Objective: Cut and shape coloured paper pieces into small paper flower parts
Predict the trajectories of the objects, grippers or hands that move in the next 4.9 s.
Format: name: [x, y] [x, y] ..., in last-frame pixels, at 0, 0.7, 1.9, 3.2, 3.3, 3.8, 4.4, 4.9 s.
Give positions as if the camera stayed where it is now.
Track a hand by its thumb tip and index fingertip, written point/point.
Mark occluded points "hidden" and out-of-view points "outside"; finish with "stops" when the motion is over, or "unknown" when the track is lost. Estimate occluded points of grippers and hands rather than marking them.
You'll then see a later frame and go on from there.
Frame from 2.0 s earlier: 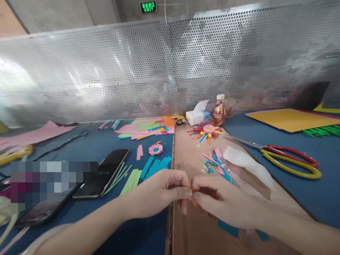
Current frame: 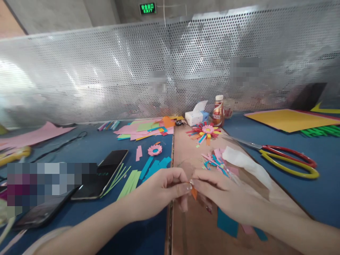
orange paper strip: [194, 192] [191, 175] [191, 181] [192, 182] [191, 182] [188, 176] stops
left hand: [193, 184]/[187, 195] [189, 173]/[187, 184] [188, 178]/[188, 188] [186, 183]/[186, 189] [186, 182]/[187, 188] [188, 178]/[188, 184] [186, 176]/[188, 180] [185, 176]/[187, 180]
right hand: [194, 180]/[203, 197] [193, 177]/[195, 185] [191, 182]/[190, 182] [193, 188]/[193, 184] [194, 184]/[192, 182] [194, 179]/[191, 179] [195, 176]/[191, 178] [194, 176]/[191, 180]

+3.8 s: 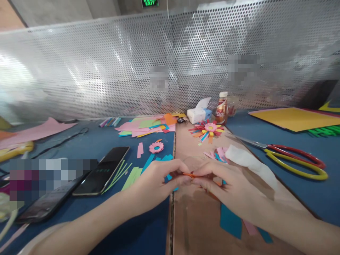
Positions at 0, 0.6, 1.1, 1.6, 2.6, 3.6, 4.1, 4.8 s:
left hand: [191, 177]/[190, 183] [189, 175]/[190, 179] [188, 175]/[190, 179] [188, 174]/[191, 180] [190, 174]/[192, 180] [187, 172]/[189, 179] [187, 169]/[188, 176] [187, 169]/[189, 176]
right hand: [197, 178]/[194, 179] [198, 175]/[194, 177] [197, 175]/[194, 179] [196, 176]/[192, 178] [195, 174]/[193, 178] [195, 173]/[190, 175] stops

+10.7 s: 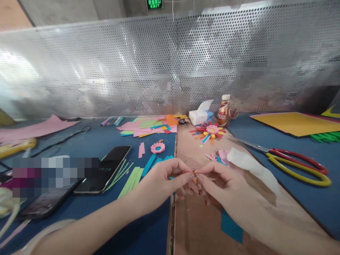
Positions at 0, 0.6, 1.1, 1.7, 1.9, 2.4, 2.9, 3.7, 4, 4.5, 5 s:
orange paper strip: [194, 174] [193, 173] [194, 174] [193, 174] [193, 173] [197, 179] [203, 190] [199, 191] [200, 190] [199, 190] [196, 193]
left hand: [194, 174]/[193, 179] [192, 173]/[192, 179] [193, 175]/[192, 178] [195, 178]/[192, 177] [195, 175]/[192, 177] [194, 178]/[191, 182] [197, 184]/[196, 189] [195, 188]/[199, 196] [197, 184]/[200, 193] [199, 181]/[196, 205] [197, 186]/[187, 203]
right hand: [197, 174]/[198, 178] [195, 174]/[197, 175] [196, 173]/[198, 176] [195, 171]/[197, 176] [196, 171]/[198, 175] [193, 182]/[194, 188] [191, 189]/[198, 201] [197, 194]/[204, 210] [202, 195]/[211, 212] [205, 201]/[211, 210] [205, 200]/[206, 203]

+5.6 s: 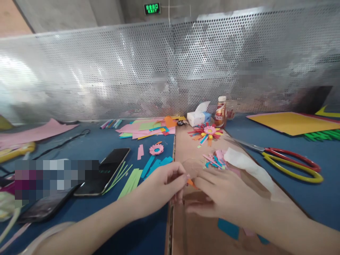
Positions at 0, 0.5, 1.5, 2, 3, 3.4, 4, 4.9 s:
orange paper strip: [191, 183] [191, 174] [191, 174] [190, 175] [190, 176] [194, 179] [193, 184] [191, 182]
left hand: [188, 175]/[185, 184] [190, 172]/[189, 178] [191, 176]/[190, 182] [191, 175]/[188, 180] [188, 173]/[186, 178] [191, 177]/[189, 182] [191, 180]/[188, 184] [190, 178]/[190, 185]
right hand: [190, 200]/[202, 192] [195, 176]/[201, 196] [199, 176]/[190, 173] [203, 181]/[191, 173] [200, 174]/[190, 175] [192, 171]/[192, 191] [191, 178]/[195, 194] [190, 179]/[196, 195]

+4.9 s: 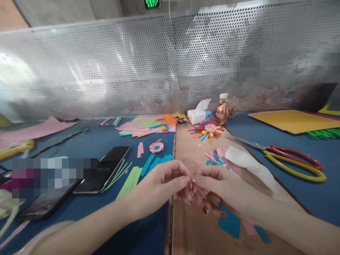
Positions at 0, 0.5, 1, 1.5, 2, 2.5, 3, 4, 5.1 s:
orange paper strip: [192, 181] [192, 179] [192, 176] [194, 179] [194, 179] [194, 181] [197, 192] [191, 174] [191, 175]
left hand: [191, 177]/[191, 184] [193, 178]/[191, 182] [193, 176]/[190, 180] [192, 176]/[189, 182] [192, 177]/[189, 181] [192, 179]/[189, 183] [193, 188]/[194, 191] [192, 169]/[205, 185] [192, 170]/[196, 180]
right hand: [191, 177]/[197, 194] [193, 178]/[199, 192] [192, 176]/[199, 191] [193, 174]/[197, 191] [196, 176]/[199, 192] [197, 182]/[199, 193] [196, 184]/[206, 199] [206, 182]/[197, 182] [200, 179]/[195, 178]

